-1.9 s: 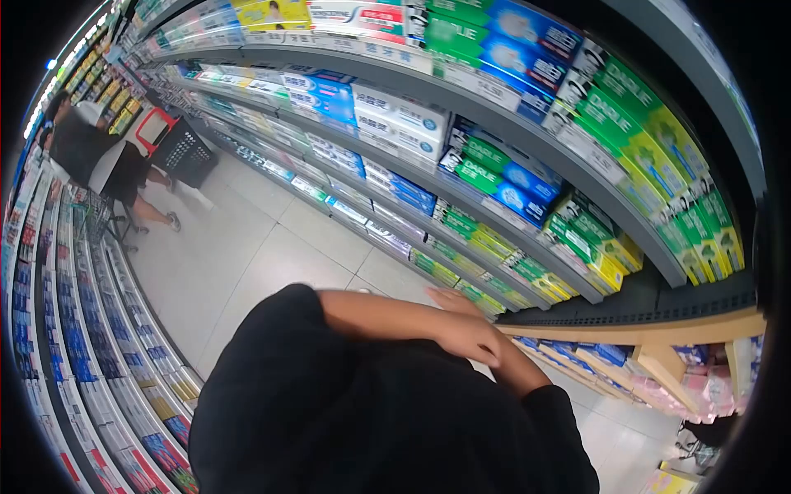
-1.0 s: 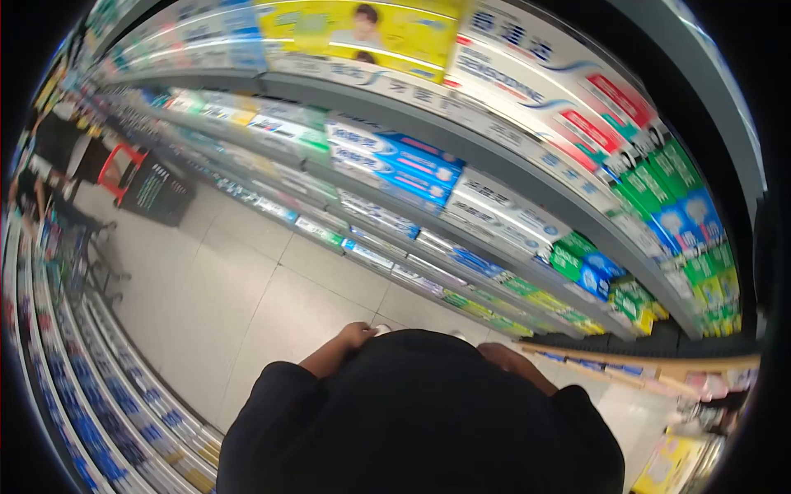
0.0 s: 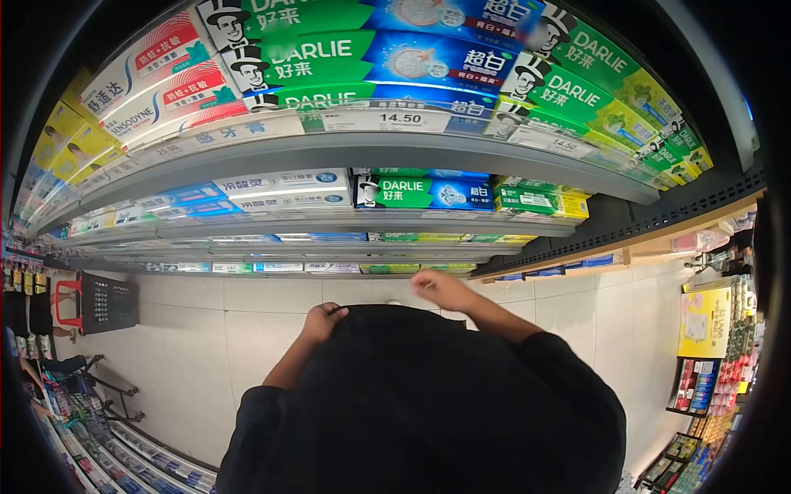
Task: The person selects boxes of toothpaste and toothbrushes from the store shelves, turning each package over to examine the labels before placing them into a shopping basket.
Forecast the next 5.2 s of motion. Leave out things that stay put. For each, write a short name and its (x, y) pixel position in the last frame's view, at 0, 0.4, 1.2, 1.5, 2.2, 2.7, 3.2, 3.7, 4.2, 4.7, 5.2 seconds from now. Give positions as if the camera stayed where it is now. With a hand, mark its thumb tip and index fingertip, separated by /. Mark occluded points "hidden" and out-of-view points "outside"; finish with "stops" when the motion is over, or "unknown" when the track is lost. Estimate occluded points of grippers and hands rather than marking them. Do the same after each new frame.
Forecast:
green and yellow Darlie toothpaste box: (541, 186) (541, 186) (541, 186) (543, 180) (536, 264) (519, 276) (524, 289) (521, 290) (528, 307) (528, 309) (508, 296)
left hand: (346, 310)/(342, 316) (356, 314)/(351, 309) (368, 383)/(375, 372) (438, 370)/(435, 358) (512, 318)/(496, 287) (458, 293)/(453, 266) (481, 331)/(445, 250) (478, 330)/(439, 254) (476, 314)/(475, 320) (467, 321)/(464, 312) (462, 309)/(445, 282)
right hand: (415, 292)/(413, 285) (409, 322)/(413, 322) (450, 294)/(455, 293) (570, 197)/(581, 179) (576, 287)/(583, 256) (597, 280)/(605, 242) (591, 308)/(605, 258) (585, 306)/(598, 247) (584, 297)/(610, 299) (582, 305)/(616, 300) (556, 304)/(559, 271)

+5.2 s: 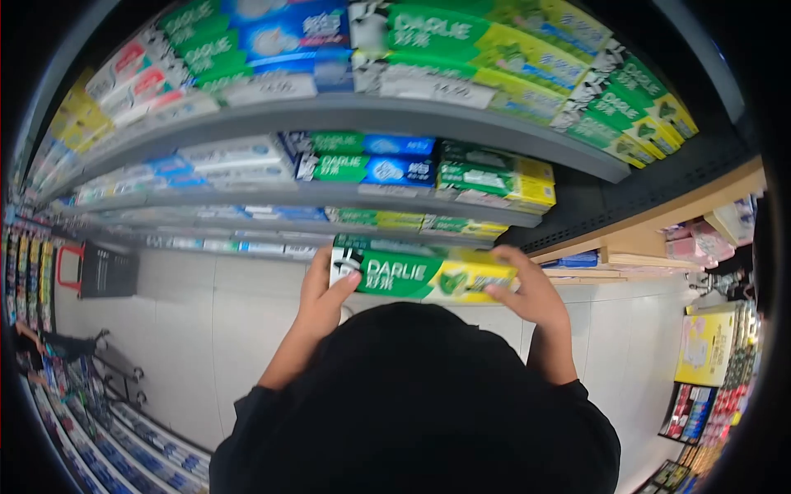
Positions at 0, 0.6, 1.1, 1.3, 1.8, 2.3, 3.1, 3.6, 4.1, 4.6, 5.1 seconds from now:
green and yellow Darlie toothpaste box: (425, 272) (480, 199) (502, 154) (494, 156) (493, 161) (496, 158) (496, 158) (496, 158) (496, 158) hidden hidden
left hand: (358, 273)/(348, 245) (415, 303)/(390, 265) (409, 310)/(398, 292) (403, 308)/(394, 294) (241, 445)/(252, 434) (144, 461)/(163, 464) outside outside (140, 399)/(146, 396) (122, 336)/(126, 332) (154, 356)/(160, 360)
right hand: (489, 288)/(496, 252) (511, 227)/(513, 185) (522, 157)/(528, 141) (512, 158)/(521, 140) (511, 165)/(520, 141) (470, 218)/(480, 187) (385, 257)/(381, 240) (291, 301)/(275, 282) (161, 349)/(153, 340) (261, 277)/(272, 266) (116, 254)/(120, 250)

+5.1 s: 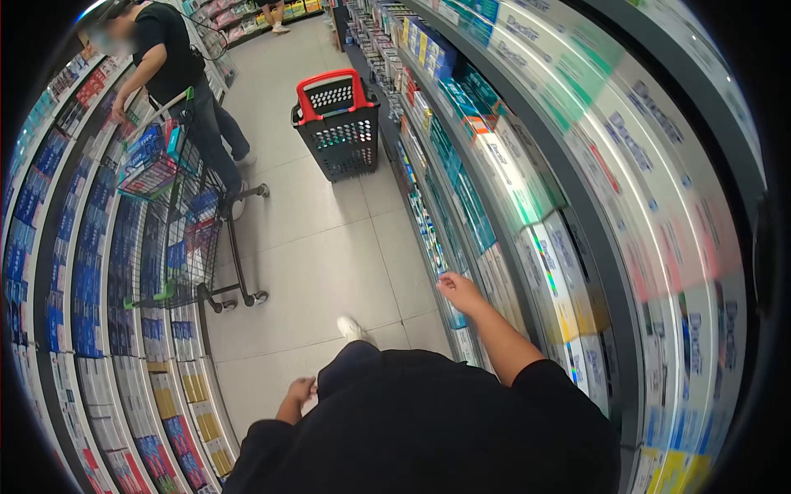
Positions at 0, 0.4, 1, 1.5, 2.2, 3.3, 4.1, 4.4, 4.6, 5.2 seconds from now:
black shopping basket with red handle: (339, 133) (339, 133) (338, 117) (337, 120) (338, 120) (344, 152) (358, 158) stops
white and green Doctor toothpaste box: hidden hidden hidden hidden (532, 165) (532, 165) (523, 168) (524, 166) (518, 158) (495, 211)
left hand: (318, 378)/(317, 382) (283, 292)/(280, 298) (316, 97)/(314, 84) (338, 68)/(327, 81) (345, 72)/(342, 82) (357, 120)/(352, 119) (383, 164)/(366, 158) (393, 166)/(369, 163) (412, 156)/(423, 142) (477, 139)/(492, 146)
right hand: (438, 290)/(441, 282) (448, 318)/(460, 320) (393, 210)/(400, 215) (393, 158)/(399, 164) (307, 251)/(309, 263) (332, 317)/(334, 327) (528, 186)/(555, 184) (529, 190)/(553, 188) (517, 182)/(543, 175) (514, 251)/(560, 256)

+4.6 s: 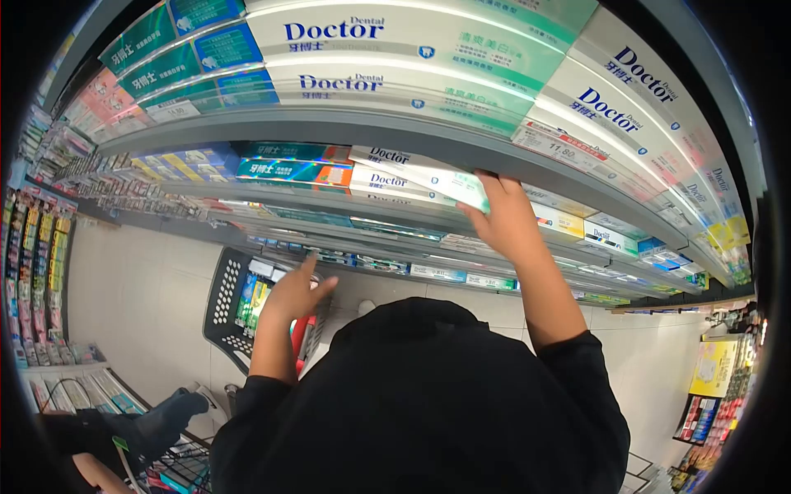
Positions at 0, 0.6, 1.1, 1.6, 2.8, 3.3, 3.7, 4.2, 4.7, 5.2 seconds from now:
white and green Doctor toothpaste box: (420, 170) (491, 259) (500, 270) (512, 268) (493, 270) (485, 265) (486, 263) (446, 253) (395, 210) (417, 164)
left hand: (334, 283)/(312, 253) (410, 229)/(414, 206) (447, 279)/(419, 197) (451, 298)/(463, 252) (411, 254)/(420, 232) (412, 240)/(426, 250) (406, 230)/(419, 255) (334, 251)/(368, 229) (339, 233)/(320, 183) (363, 163)/(350, 140)
right hand: (467, 207)/(478, 172) (573, 298)/(569, 232) (565, 313)/(580, 250) (574, 280)/(615, 247) (588, 289)/(566, 250) (580, 264)/(545, 259) (574, 263)/(542, 269) (531, 268)/(518, 248) (464, 230)/(461, 187) (474, 184)/(488, 162)

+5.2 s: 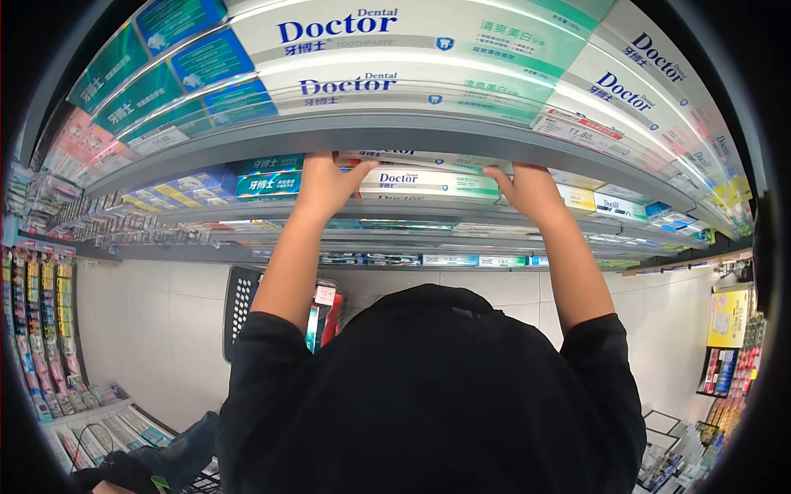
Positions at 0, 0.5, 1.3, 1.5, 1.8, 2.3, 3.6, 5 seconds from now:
white and yellow Doctor toothpaste box: (575, 180) (575, 180) (550, 173) (546, 174) (560, 181) (558, 246) (534, 254) (539, 250)
left hand: (372, 166)/(354, 142) (378, 160)/(359, 140) (386, 192)/(364, 173) (398, 216)/(385, 200) (415, 239)/(409, 221) (499, 278)/(492, 220) (444, 235)/(442, 217) (449, 225)/(445, 213)
right hand: (488, 173)/(499, 147) (488, 167)/(494, 149) (555, 177)/(563, 160) (557, 184)/(564, 165) (568, 193)/(572, 170) (561, 263)/(561, 236) (563, 279)/(579, 222) (578, 284)/(579, 222)

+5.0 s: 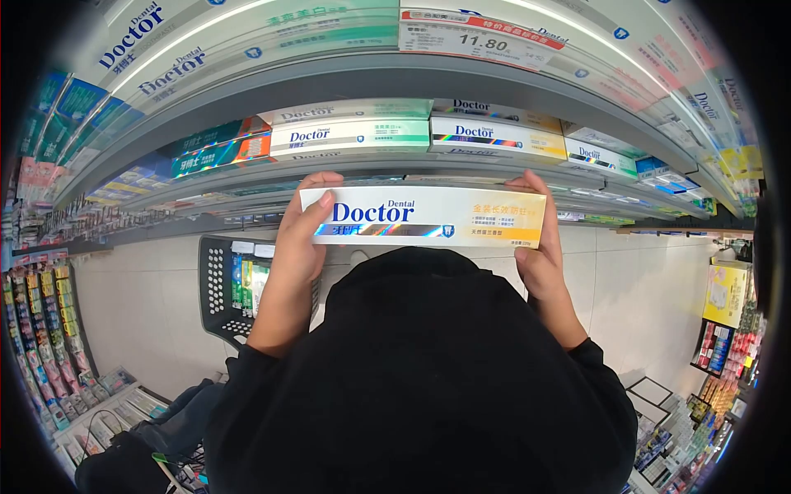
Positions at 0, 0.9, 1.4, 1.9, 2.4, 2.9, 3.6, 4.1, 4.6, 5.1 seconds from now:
white and yellow Doctor toothpaste box: (424, 216) (425, 213) (426, 217) (427, 222) (437, 207) (438, 217) (425, 206) (431, 204) (434, 204) (432, 213)
left hand: (327, 187)/(336, 171) (330, 188)/(339, 172) (333, 194)/(340, 174) (324, 195)/(341, 180) (339, 233)/(336, 168) (340, 224)/(345, 182) (324, 203)/(340, 179) (312, 189)/(352, 204) (326, 186)/(354, 205) (298, 184)/(361, 200)
right hand: (519, 256)/(525, 172) (523, 251)/(527, 165) (532, 257)/(530, 166) (521, 260)/(535, 172) (553, 222)/(540, 178) (550, 208)/(534, 182) (535, 219)/(512, 194) (535, 209)/(522, 185) (537, 206)/(521, 188) (548, 199)/(516, 194)

